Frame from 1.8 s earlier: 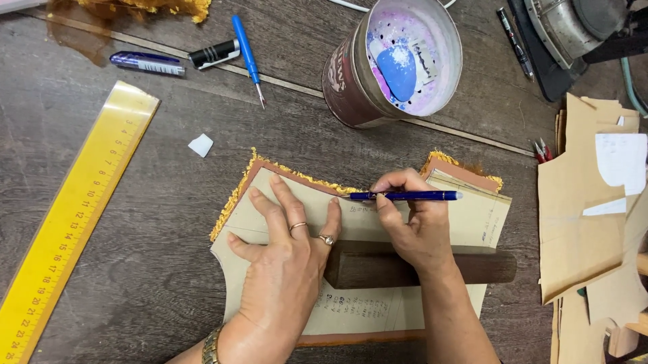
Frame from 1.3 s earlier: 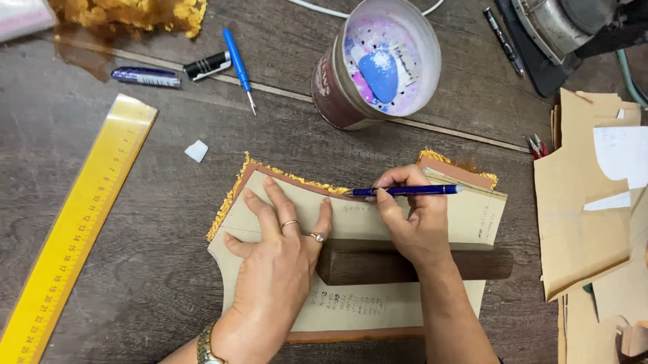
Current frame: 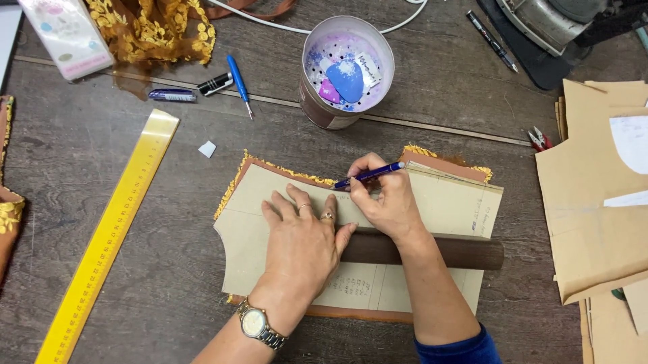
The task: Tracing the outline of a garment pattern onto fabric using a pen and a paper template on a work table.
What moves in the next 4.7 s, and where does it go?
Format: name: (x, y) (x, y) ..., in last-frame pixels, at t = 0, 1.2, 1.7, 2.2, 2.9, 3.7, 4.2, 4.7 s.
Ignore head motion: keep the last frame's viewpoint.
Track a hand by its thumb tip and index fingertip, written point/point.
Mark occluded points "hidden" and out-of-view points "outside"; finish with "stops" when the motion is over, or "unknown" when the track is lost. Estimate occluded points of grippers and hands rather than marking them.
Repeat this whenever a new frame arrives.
dark blue pen: (370, 174) (378, 181) (380, 180) (383, 180) (403, 174) (392, 180) (398, 176) (408, 173)
left hand: (355, 226)/(326, 201) (371, 232)/(334, 204) (375, 232)/(340, 203) (377, 233)/(344, 203) (376, 235)/(346, 198) (389, 237)/(359, 198) stops
right hand: (352, 180)/(349, 176) (358, 186)/(358, 182) (362, 186)/(360, 182) (366, 185)/(364, 181) (387, 178)/(385, 177) (378, 185)/(374, 182) (382, 182)/(379, 179) (391, 178)/(389, 177)

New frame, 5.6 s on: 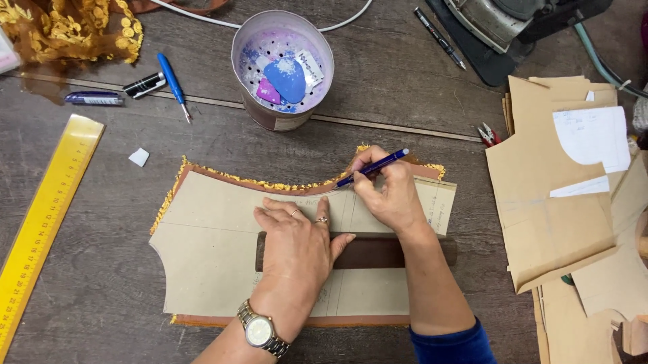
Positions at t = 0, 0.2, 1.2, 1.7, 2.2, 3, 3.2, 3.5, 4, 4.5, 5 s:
dark blue pen: (372, 169) (365, 171) (382, 164) (381, 163) (380, 164) (396, 156) (390, 156) (388, 157) (392, 155) stops
left hand: (351, 235)/(320, 203) (356, 237)/(323, 202) (360, 232)/(333, 198) (388, 238)/(356, 209) (398, 242)/(361, 202) (405, 236)/(366, 195) (405, 233)/(368, 190) (405, 232)/(364, 204) (407, 232)/(368, 197) (406, 231)/(365, 200) (406, 232)/(367, 191)
right hand: (354, 174)/(353, 171) (349, 178)/(347, 176) (366, 172)/(363, 169) (365, 168)/(364, 168) (366, 170)/(363, 170) (382, 162)/(380, 161) (377, 162)/(374, 162) (374, 165)/(373, 163) (379, 162)/(376, 161) stops

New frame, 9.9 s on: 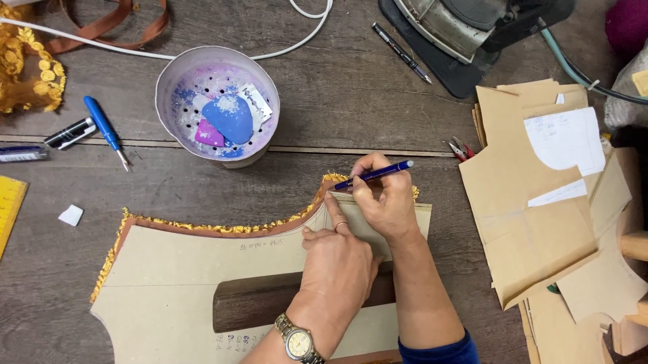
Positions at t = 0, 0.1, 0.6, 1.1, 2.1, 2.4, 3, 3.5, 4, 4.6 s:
dark blue pen: (372, 176) (371, 175) (373, 175) (376, 174) (389, 184) (393, 184) (402, 184) (420, 188) (413, 190) (412, 190)
left hand: (377, 255)/(332, 230) (375, 254)/(334, 231) (361, 253)/(333, 235) (371, 258)/(331, 235) (365, 250)/(334, 227) (366, 250)/(337, 226) (377, 250)/(339, 222) (382, 247)/(353, 208) (384, 251)/(356, 225) (387, 251)/(356, 226)
right hand: (357, 180)/(355, 179) (357, 180)/(354, 179) (358, 181)/(355, 178) (362, 180)/(360, 179) (375, 185)/(374, 184) (378, 186)/(375, 183) (389, 188)/(387, 186) (407, 190)/(403, 187) (401, 191)/(398, 188) (401, 192)/(398, 188)

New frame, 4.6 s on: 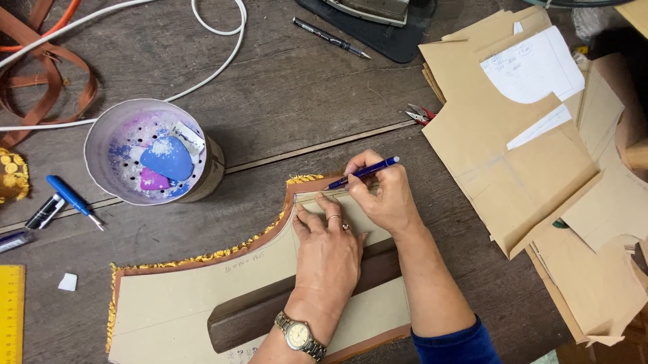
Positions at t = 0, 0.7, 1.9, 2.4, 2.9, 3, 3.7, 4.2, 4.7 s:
dark blue pen: (362, 173) (374, 170) (377, 172) (388, 170) (397, 168) (400, 168) (411, 168) (415, 174) (410, 174)
left hand: (365, 235)/(331, 219) (367, 236)/(330, 218) (375, 237)/(346, 218) (375, 240)/(347, 217) (378, 240)/(349, 224) (379, 239)/(351, 220) (385, 238)/(353, 226) (394, 237)/(359, 223) (396, 238)/(361, 220)
right hand: (352, 178)/(348, 175) (363, 176)/(360, 175) (366, 175)/(364, 175) (379, 176)/(375, 174) (388, 174)/(384, 173) (392, 174)/(388, 171) (402, 173)/(398, 170) (398, 176)/(398, 173) (396, 176)/(394, 174)

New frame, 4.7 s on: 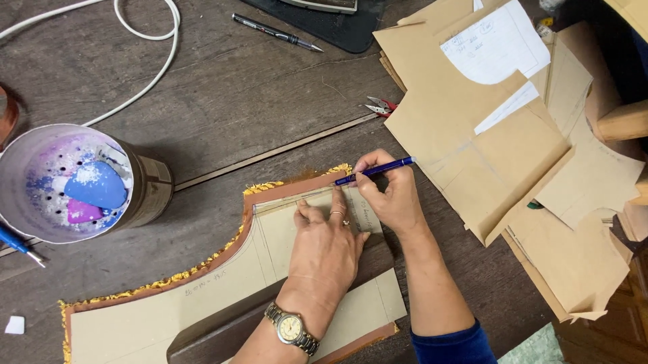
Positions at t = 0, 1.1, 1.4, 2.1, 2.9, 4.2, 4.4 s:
dark blue pen: (374, 171) (378, 167) (383, 165) (389, 162) (400, 160) stops
right hand: (360, 174)/(357, 172) (367, 172)/(363, 169) (370, 170)/(367, 167) (375, 165)/(372, 164) (387, 163)/(385, 160) (379, 165)/(379, 165) (380, 165)/(380, 164)

